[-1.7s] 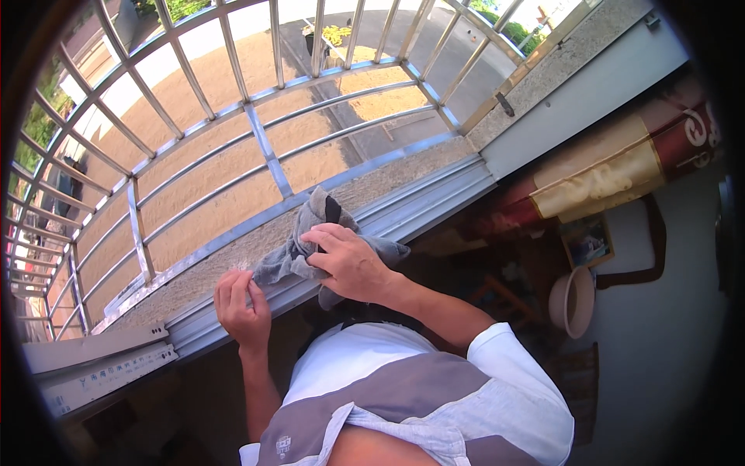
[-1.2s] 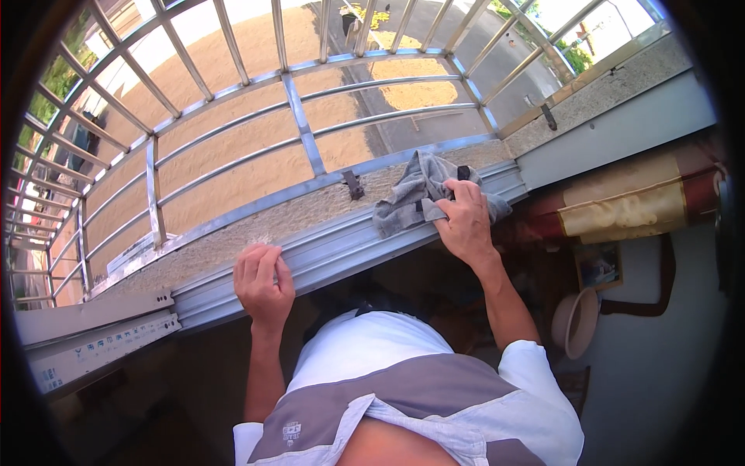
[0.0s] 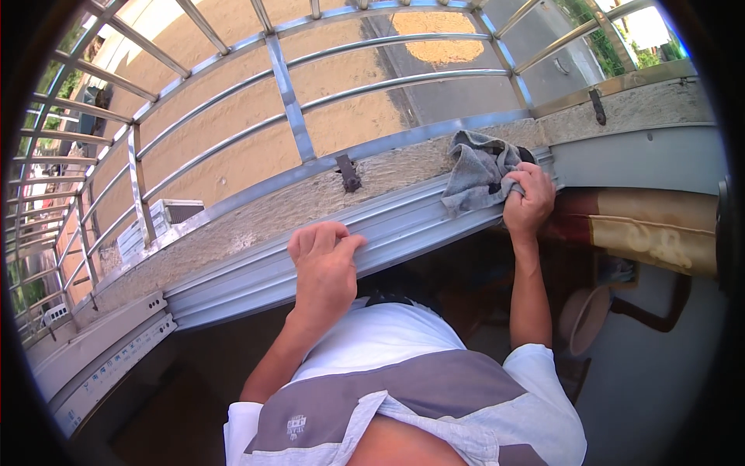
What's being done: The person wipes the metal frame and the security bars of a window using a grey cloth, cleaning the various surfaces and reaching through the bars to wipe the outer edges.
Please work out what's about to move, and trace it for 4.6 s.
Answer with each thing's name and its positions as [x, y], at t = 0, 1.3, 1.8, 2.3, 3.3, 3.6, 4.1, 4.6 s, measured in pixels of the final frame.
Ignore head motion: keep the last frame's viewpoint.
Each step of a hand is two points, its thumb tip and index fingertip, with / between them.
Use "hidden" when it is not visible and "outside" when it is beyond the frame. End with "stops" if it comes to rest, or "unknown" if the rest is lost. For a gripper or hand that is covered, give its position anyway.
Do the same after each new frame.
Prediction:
grey cloth: [483, 172] [481, 172] [479, 171] [479, 174] [356, 222] [342, 223] [323, 141] [134, 195]
left hand: [345, 256]/[361, 245] [328, 262]/[346, 250] [335, 261]/[353, 250] [324, 265]/[331, 257] [273, 265]/[268, 267] [266, 269]/[262, 263] [225, 281]/[221, 278] [227, 284]/[223, 279]
right hand: [517, 180]/[510, 177] [517, 184]/[509, 178] [516, 183]/[509, 177] [518, 184]/[510, 177] [364, 244]/[352, 242] [354, 155]/[342, 160] [302, 171]/[296, 170] [129, 167]/[118, 163]

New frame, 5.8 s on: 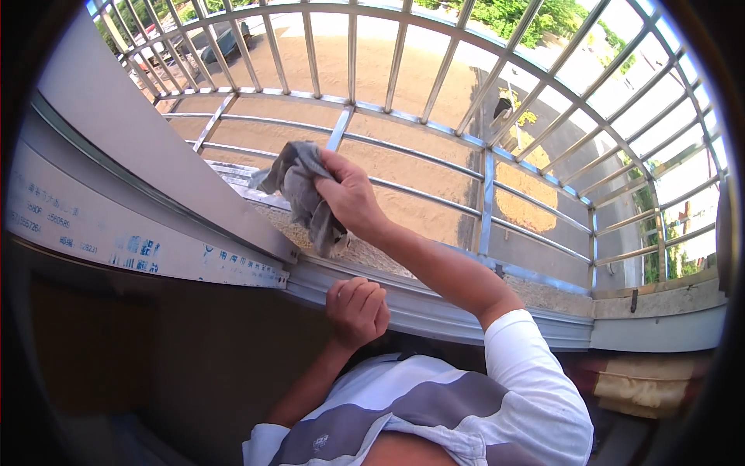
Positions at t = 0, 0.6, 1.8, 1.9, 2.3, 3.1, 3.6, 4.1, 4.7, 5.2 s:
grey cloth: [303, 190] [329, 182] [503, 246] [496, 240] [570, 282] [561, 219] [485, 243] [477, 200] [481, 156] [471, 188]
left hand: [381, 298]/[382, 292] [375, 300]/[375, 292] [352, 292]/[354, 285] [350, 291]/[352, 284] [348, 289]/[349, 280] [350, 291]/[354, 283] [367, 293]/[371, 286] [371, 294]/[372, 287] unknown
right hand: [318, 180]/[303, 156] [282, 209]/[278, 208] [522, 243]/[515, 239] [509, 253]/[501, 249] [580, 272]/[578, 273] [597, 215]/[590, 198] [484, 255]/[489, 232] [477, 203]/[476, 187] [493, 167]/[495, 148] [483, 194]/[476, 190]

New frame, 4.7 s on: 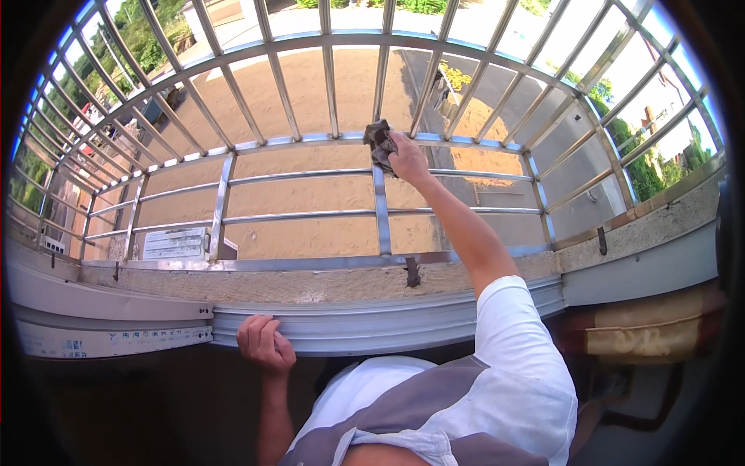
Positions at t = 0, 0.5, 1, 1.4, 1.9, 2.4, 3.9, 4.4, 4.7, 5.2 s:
grey cloth: [380, 144] [369, 184] [511, 186] [389, 183] [528, 205] [398, 207] [349, 212] [338, 165] [258, 184] [224, 202]
right hand: [395, 150]/[394, 130] [384, 185]/[375, 184] [516, 189]/[518, 181] [395, 205]/[388, 194] [530, 215]/[531, 206] [412, 233]/[406, 218] [351, 213]/[336, 199] [329, 179]/[325, 162] [237, 189]/[235, 173] [230, 190]/[220, 189]

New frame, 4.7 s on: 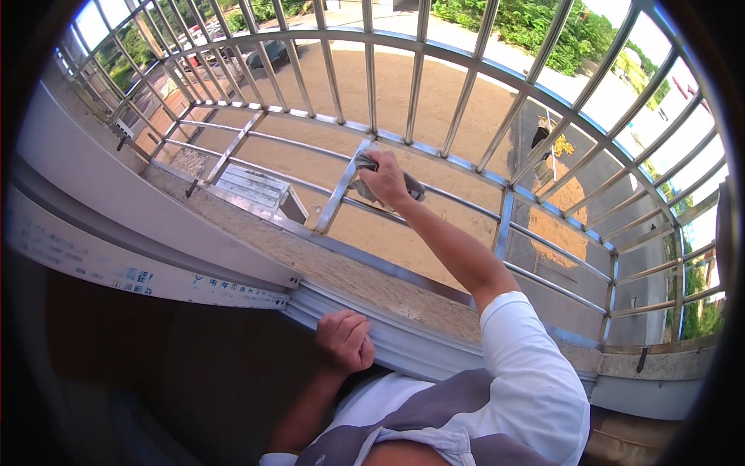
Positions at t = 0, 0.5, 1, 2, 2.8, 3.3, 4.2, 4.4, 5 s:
grey cloth: [382, 178] [337, 179] [357, 179] [295, 222] [226, 193] [335, 191] [247, 168] [287, 190] [341, 146]
left hand: [364, 336]/[366, 326] [365, 338]/[368, 329] [367, 340]/[371, 332] [366, 342]/[370, 332] [372, 344]/[373, 335] [366, 343]/[372, 336] [372, 349]/[374, 336] stops
right hand: [359, 174]/[362, 158] [348, 171]/[339, 164] [351, 180]/[358, 174] [302, 253]/[298, 246] [235, 209]/[226, 204] [341, 182]/[331, 166] [250, 176]/[243, 167] [287, 192]/[281, 173] [338, 146]/[343, 126]

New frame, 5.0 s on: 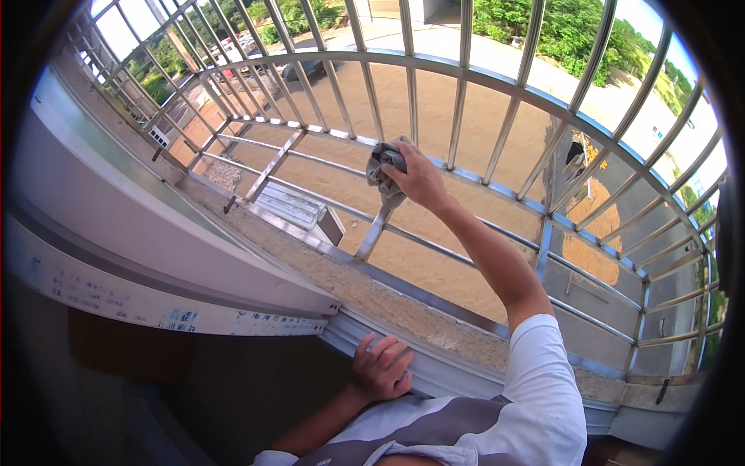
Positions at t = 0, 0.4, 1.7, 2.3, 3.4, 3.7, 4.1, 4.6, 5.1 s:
grey cloth: [387, 171] [349, 168] [560, 253] [589, 271] [553, 270] [554, 284] [628, 319] [532, 280] [609, 316]
left hand: [407, 372]/[409, 356] [409, 377]/[409, 365] [399, 364]/[400, 352] [421, 354]/[424, 348] [409, 344]/[412, 333] [410, 340]/[413, 329] stops
right hand: [384, 171]/[389, 150] [337, 175]/[331, 170] [573, 275]/[572, 259] [579, 274]/[589, 261] [557, 276]/[558, 260] [557, 315]/[560, 303] [618, 329]/[626, 316] [526, 290]/[534, 269] [608, 335]/[616, 314]

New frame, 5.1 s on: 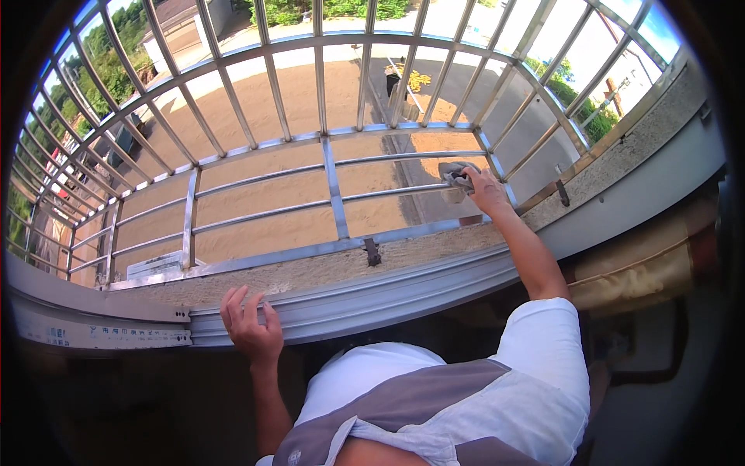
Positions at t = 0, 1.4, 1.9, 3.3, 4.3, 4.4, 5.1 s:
grey cloth: [459, 178] [401, 191] [314, 192] [325, 209] [334, 206] [337, 205] [384, 60]
left hand: [263, 305]/[259, 297] [265, 306]/[261, 297] [251, 320]/[249, 313] [253, 306]/[250, 303] [245, 297]/[239, 296] [244, 299]/[238, 298] [229, 305]/[226, 306]
right hand: [471, 194]/[465, 173] [409, 195]/[413, 192] [328, 196]/[331, 182] [321, 213]/[323, 199] [336, 201]/[328, 195] [338, 201]/[330, 196] [383, 60]/[400, 55]

